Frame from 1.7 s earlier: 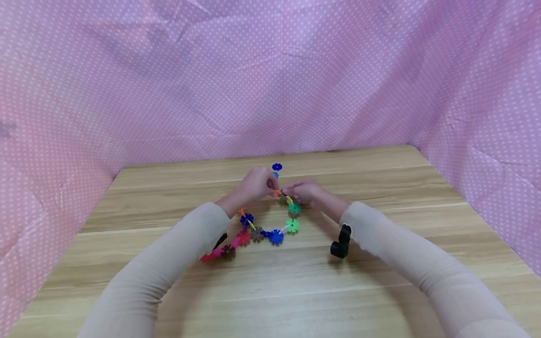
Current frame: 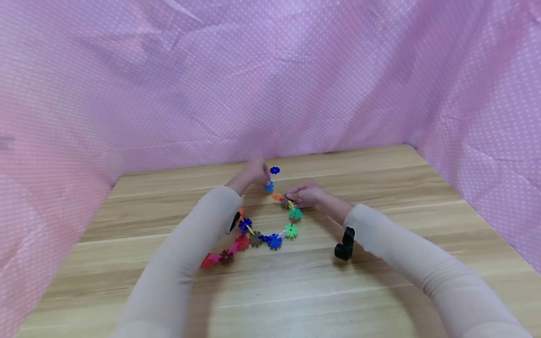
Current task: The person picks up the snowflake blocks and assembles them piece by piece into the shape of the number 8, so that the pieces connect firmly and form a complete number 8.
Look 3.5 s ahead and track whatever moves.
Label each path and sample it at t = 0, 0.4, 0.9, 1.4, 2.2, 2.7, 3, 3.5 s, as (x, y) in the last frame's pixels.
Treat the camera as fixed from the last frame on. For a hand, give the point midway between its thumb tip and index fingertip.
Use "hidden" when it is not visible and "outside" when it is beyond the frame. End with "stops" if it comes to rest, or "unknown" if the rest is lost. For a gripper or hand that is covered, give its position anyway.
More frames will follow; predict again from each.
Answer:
multicolored snowflake block assembly: (247, 227) (247, 227) (247, 229) (244, 228) (236, 231) (236, 231) (236, 231) (241, 233)
light blue snowflake block: (269, 187) (265, 196) (267, 199) (269, 199) (268, 207) (267, 207) (268, 207) (272, 209)
left hand: (266, 184) (262, 195) (265, 197) (267, 196) (266, 205) (264, 205) (258, 194) (266, 173)
right hand: (285, 197) (282, 199) (283, 201) (286, 200) (278, 204) (268, 205) (269, 206) (273, 207)

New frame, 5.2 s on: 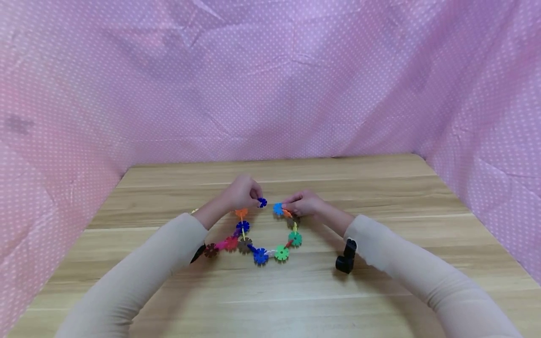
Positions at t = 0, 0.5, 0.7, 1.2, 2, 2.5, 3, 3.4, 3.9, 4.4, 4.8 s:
light blue snowflake block: (278, 209) (279, 209) (279, 209) (279, 209) (282, 207) (282, 208) (280, 210) (277, 216) (271, 221) stops
dark blue snowflake block: (262, 203) (266, 210) (268, 209) (272, 208) (276, 205) (273, 207) (272, 211) (267, 217) (263, 223) stops
left hand: (257, 204) (263, 212) (265, 211) (269, 209) (273, 206) (265, 205) (232, 227) (239, 229) (245, 228) stops
right hand: (280, 208) (279, 209) (280, 208) (282, 208) (284, 207) (284, 207) (281, 209) (277, 214) (272, 219) stops

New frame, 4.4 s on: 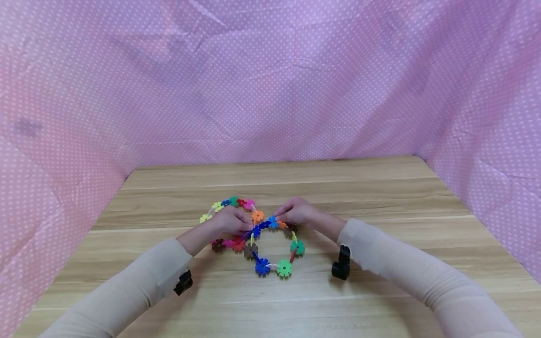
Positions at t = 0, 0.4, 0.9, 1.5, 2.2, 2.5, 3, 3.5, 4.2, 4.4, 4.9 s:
multicolored snowflake block assembly: (255, 231) (256, 230) (258, 230) (260, 230) (260, 227) (260, 226) (259, 227) (258, 226) (259, 226) (259, 226) (265, 220)
light blue snowflake block: (273, 223) (273, 223) (273, 221) (273, 223) (275, 219) (275, 220) (274, 220) (274, 220) (275, 221) (276, 221) (282, 212)
dark blue snowflake block: (265, 224) (265, 225) (265, 224) (266, 225) (266, 223) (266, 222) (266, 222) (266, 221) (267, 221) (268, 221) (275, 214)
left hand: (249, 230) (250, 230) (252, 227) (254, 227) (253, 218) (260, 228) (278, 271) (277, 268) (279, 266) (279, 266) (277, 261)
right hand: (272, 221) (273, 221) (274, 221) (273, 220) (277, 215) (283, 220) (284, 255) stops

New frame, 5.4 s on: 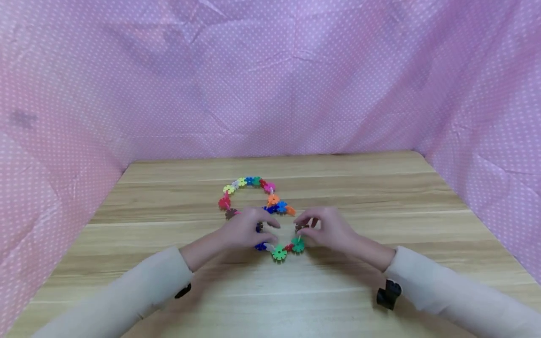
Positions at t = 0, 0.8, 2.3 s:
left hand: (277, 236) (292, 214) (232, 206)
right hand: (294, 231) (300, 224) (290, 210)

